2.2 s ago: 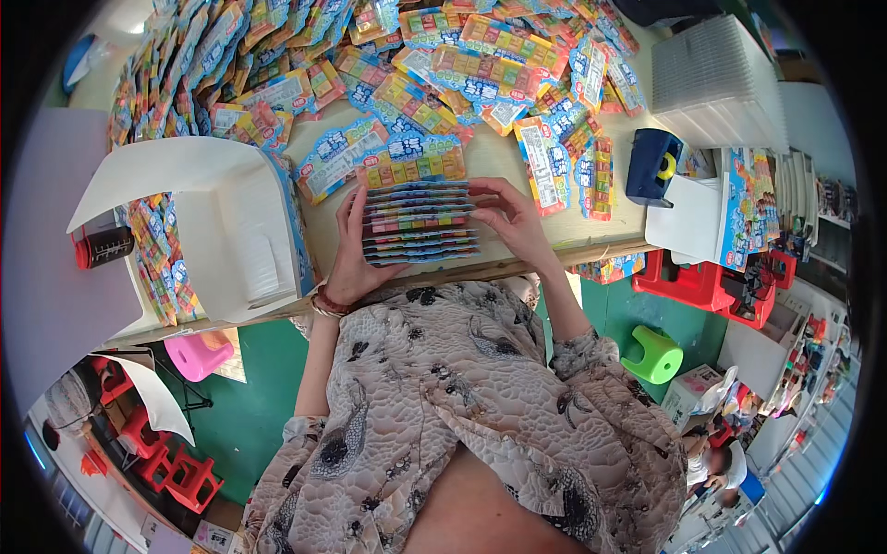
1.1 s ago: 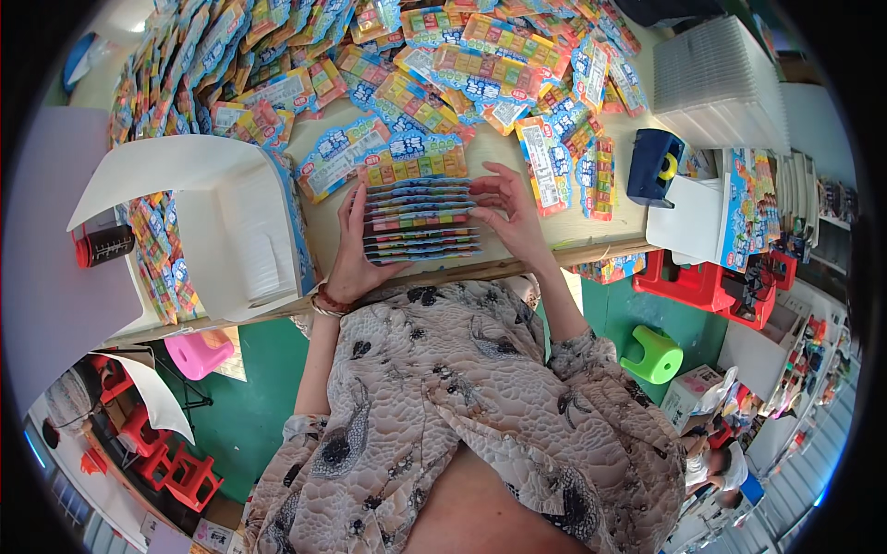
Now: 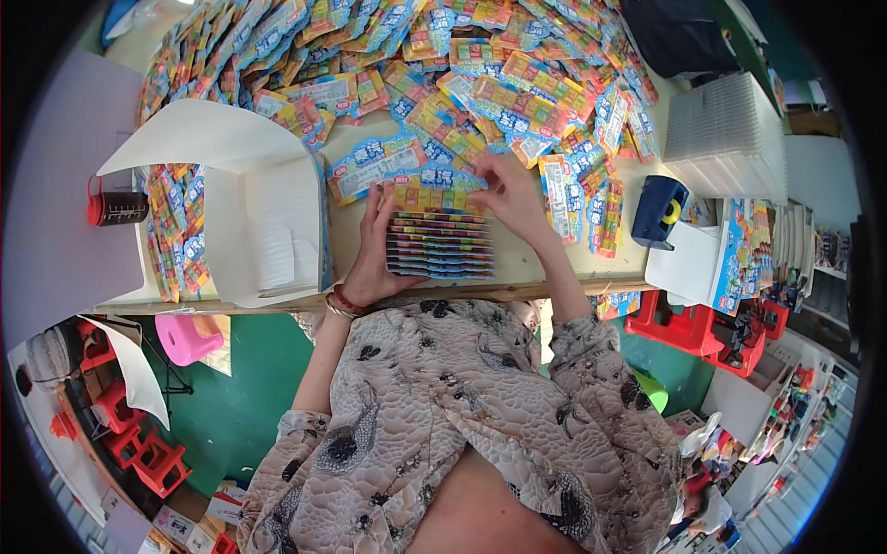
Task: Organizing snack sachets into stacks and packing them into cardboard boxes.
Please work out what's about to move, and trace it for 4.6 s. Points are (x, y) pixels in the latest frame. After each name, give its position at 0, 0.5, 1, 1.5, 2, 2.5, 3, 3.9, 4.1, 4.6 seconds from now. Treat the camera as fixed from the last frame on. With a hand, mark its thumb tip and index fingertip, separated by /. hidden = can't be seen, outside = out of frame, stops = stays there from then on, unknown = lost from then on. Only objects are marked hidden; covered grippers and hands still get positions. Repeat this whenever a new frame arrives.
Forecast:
stack of colorful snack sachets: (438, 245) (441, 245) (398, 276) (273, 243) (292, 254) (295, 268) (307, 265) (259, 215) stops
white cardboard box with open lid: (266, 229) (266, 229) (266, 229) (266, 229) (266, 229) (276, 221) (272, 228) (239, 192) stops
left hand: (427, 266)/(392, 190) (430, 279)/(388, 192) (366, 318)/(339, 235) (267, 284)/(238, 198) (281, 293)/(257, 202) (275, 302)/(279, 221) (302, 299)/(290, 237) (409, 187)/(379, 124) (369, 56)/(360, 52) (314, 22)/(326, 31)
right hand: (475, 192)/(479, 172) (468, 294)/(486, 204) (445, 310)/(455, 217) (316, 274)/(309, 193) (322, 259)/(296, 202) (326, 285)/(329, 280) (333, 201)/(332, 158) (432, 34)/(447, 25) (405, 25)/(442, 16) outside

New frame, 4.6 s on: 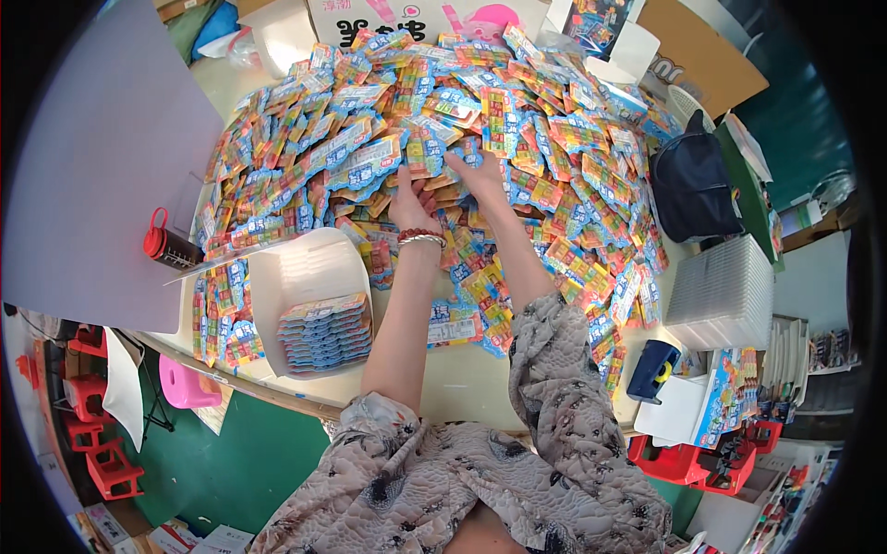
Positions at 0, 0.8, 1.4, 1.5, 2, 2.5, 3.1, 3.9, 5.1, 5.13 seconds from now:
stack of colorful snack sachets: (443, 155) (422, 164) (422, 155) (421, 153) (495, 178) (525, 292) (478, 359) (475, 370) (477, 385) (478, 386)
left hand: (399, 167)/(406, 176) (341, 182)/(345, 194) (355, 169)/(374, 177) (356, 171)/(371, 176) (412, 242)/(413, 237) (427, 361)/(424, 353) (481, 364)/(453, 345) (451, 387)/(457, 344) (444, 396)/(470, 356) (444, 397)/(471, 356)
right hand: (444, 156)/(478, 150) (431, 153)/(460, 159) (421, 161)/(452, 151) (418, 160)/(446, 145) (513, 184)/(541, 153) (548, 318)/(582, 271) (505, 364)/(499, 316) (494, 381)/(494, 323) (484, 369)/(475, 357) (485, 368)/(475, 354)

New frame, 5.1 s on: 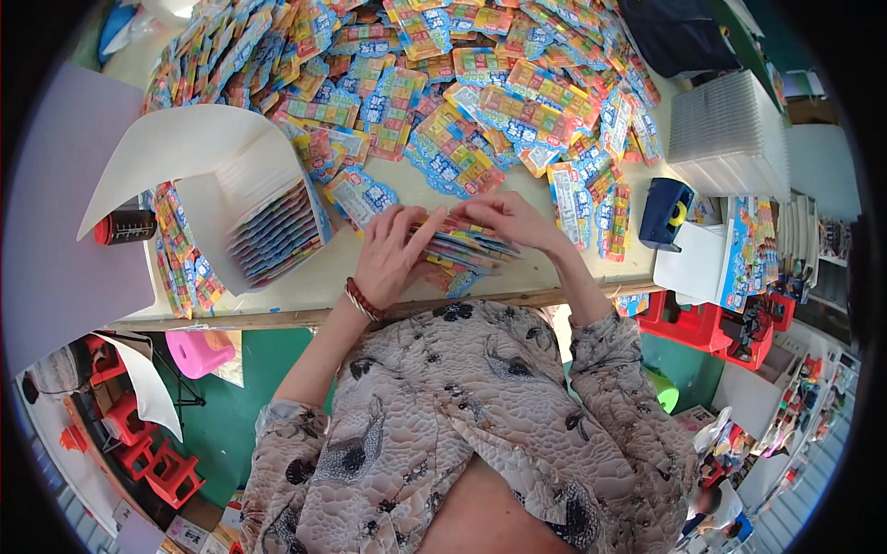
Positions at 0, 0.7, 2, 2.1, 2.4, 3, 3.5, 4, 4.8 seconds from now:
stack of colorful snack sachets: (462, 245) (464, 243) (455, 225) (458, 224) (460, 223) (465, 227) (464, 233) (478, 208) (480, 198)
yellow and blue snack sachet: (452, 278) (452, 278) (452, 278) (452, 278) (452, 278) (452, 278) (452, 278) (452, 278) (465, 263)
left hand: (427, 267)/(443, 209) (420, 267)/(444, 216) (444, 259)/(392, 168) (446, 260)/(403, 164) (448, 257)/(413, 169) (446, 259)/(425, 191) (452, 266)/(413, 183) (457, 249)/(436, 163) (463, 233)/(447, 145)
right hand: (465, 222)/(453, 210) (491, 198)/(480, 161) (480, 251)/(471, 185) (482, 249)/(468, 190) (487, 222)/(484, 184) (560, 152)/(558, 154) (503, 192)/(497, 196) (493, 280)/(486, 268) (458, 298)/(447, 287)

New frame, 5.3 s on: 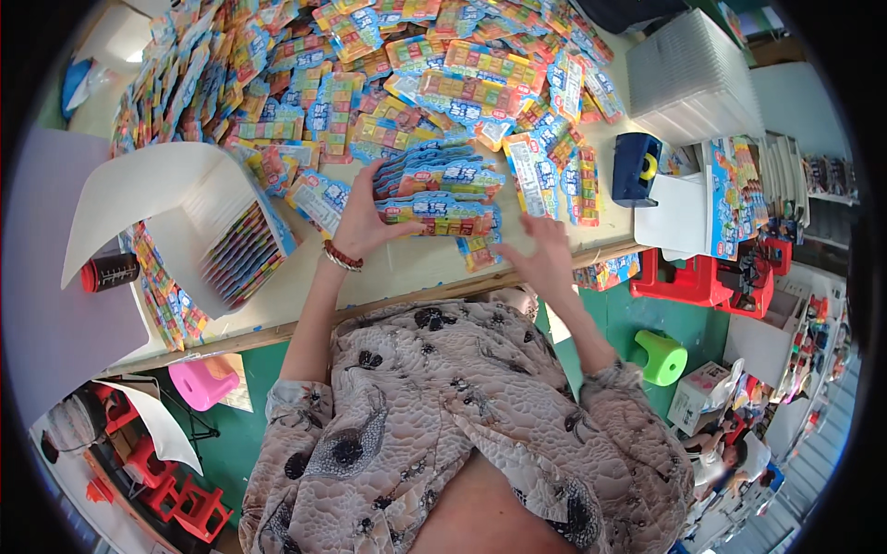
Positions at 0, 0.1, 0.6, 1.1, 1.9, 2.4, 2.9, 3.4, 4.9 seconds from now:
stack of colorful snack sachets: (438, 188) (441, 198) (439, 181) (443, 186) (433, 203) (451, 201) (430, 244) (424, 233) (420, 225)
yellow and blue snack sachet: (480, 244) (484, 239) (501, 220) (504, 234) (453, 157) hidden hidden hidden hidden
left hand: (422, 231)/(385, 159) (422, 238)/(391, 165) (422, 226)/(388, 159) (418, 231)/(391, 161) (419, 239)/(376, 159) (428, 238)/(383, 152) (408, 275)/(363, 198) (411, 275)/(367, 200) (412, 269)/(374, 194)
right hand: (502, 252)/(526, 223) (478, 255)/(508, 221) (504, 246)/(524, 217) (509, 250)/(521, 225) (501, 144)/(487, 134) (494, 159)/(476, 158) (484, 166)/(452, 184) (497, 219)/(493, 175) (524, 137)/(521, 119)

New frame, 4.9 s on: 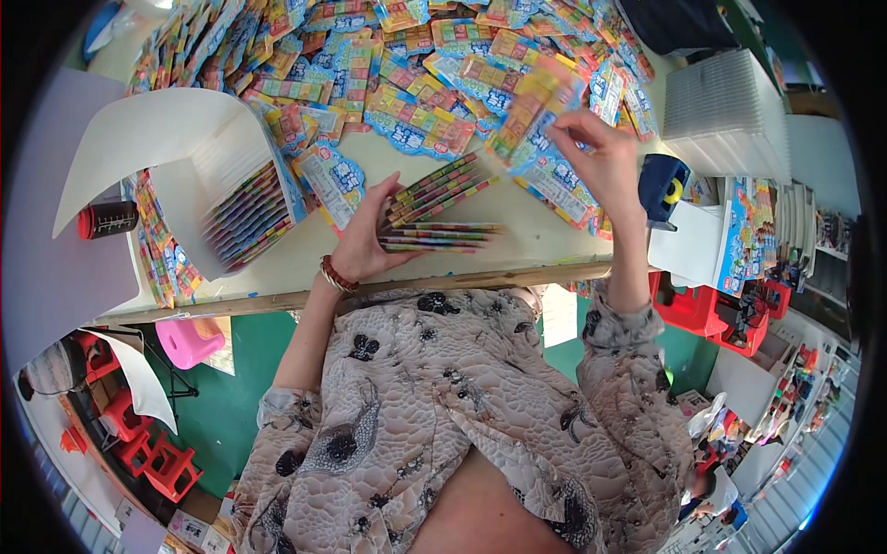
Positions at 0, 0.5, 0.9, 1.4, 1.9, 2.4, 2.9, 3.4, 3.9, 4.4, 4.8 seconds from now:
stack of colorful snack sachets: (437, 211) (443, 214) (442, 218) (445, 236) (441, 222) stops
left hand: (421, 254)/(393, 171) (433, 251)/(374, 168) (429, 261)/(375, 166) (428, 276)/(386, 189) (423, 260)/(381, 174) (415, 253)/(385, 169) (416, 253)/(387, 170) (416, 254)/(384, 168) (417, 254)/(378, 164) stops
right hand: (560, 138)/(559, 120) (436, 167)/(421, 159) (528, 194)/(486, 175) (512, 222)/(491, 181) (512, 210)/(498, 169) (492, 214)/(481, 179) (491, 213)/(481, 179) (487, 218)/(480, 181) (489, 215)/(491, 176) (491, 218)/(487, 176) (489, 222)/(491, 177)

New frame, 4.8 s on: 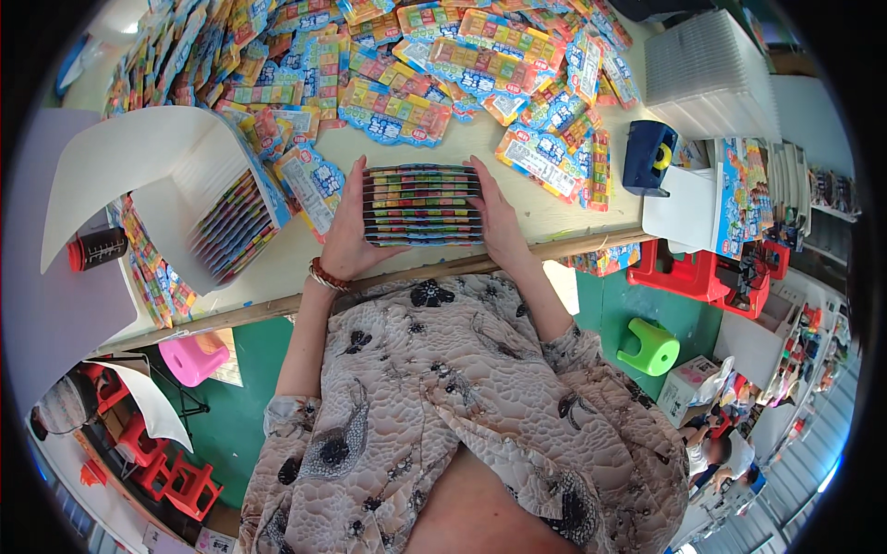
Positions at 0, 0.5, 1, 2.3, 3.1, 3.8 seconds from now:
white cardboard box with open lid: (209, 211) (209, 211) (209, 211) (209, 211) (221, 193) (225, 189)
stack of colorful snack sachets: (423, 205) (423, 204) (423, 207) (314, 216) (205, 168) (205, 165)
left hand: (411, 246)/(357, 156) (409, 244)/(360, 164) (407, 256)/(361, 160) (294, 275)/(232, 203) (195, 199)/(166, 157) (224, 180)/(177, 156)
right hand: (477, 205)/(474, 159) (480, 201)/(476, 159) (482, 202)/(474, 160) (389, 236)/(352, 148) (243, 172)/(193, 121) (212, 173)/(196, 118)

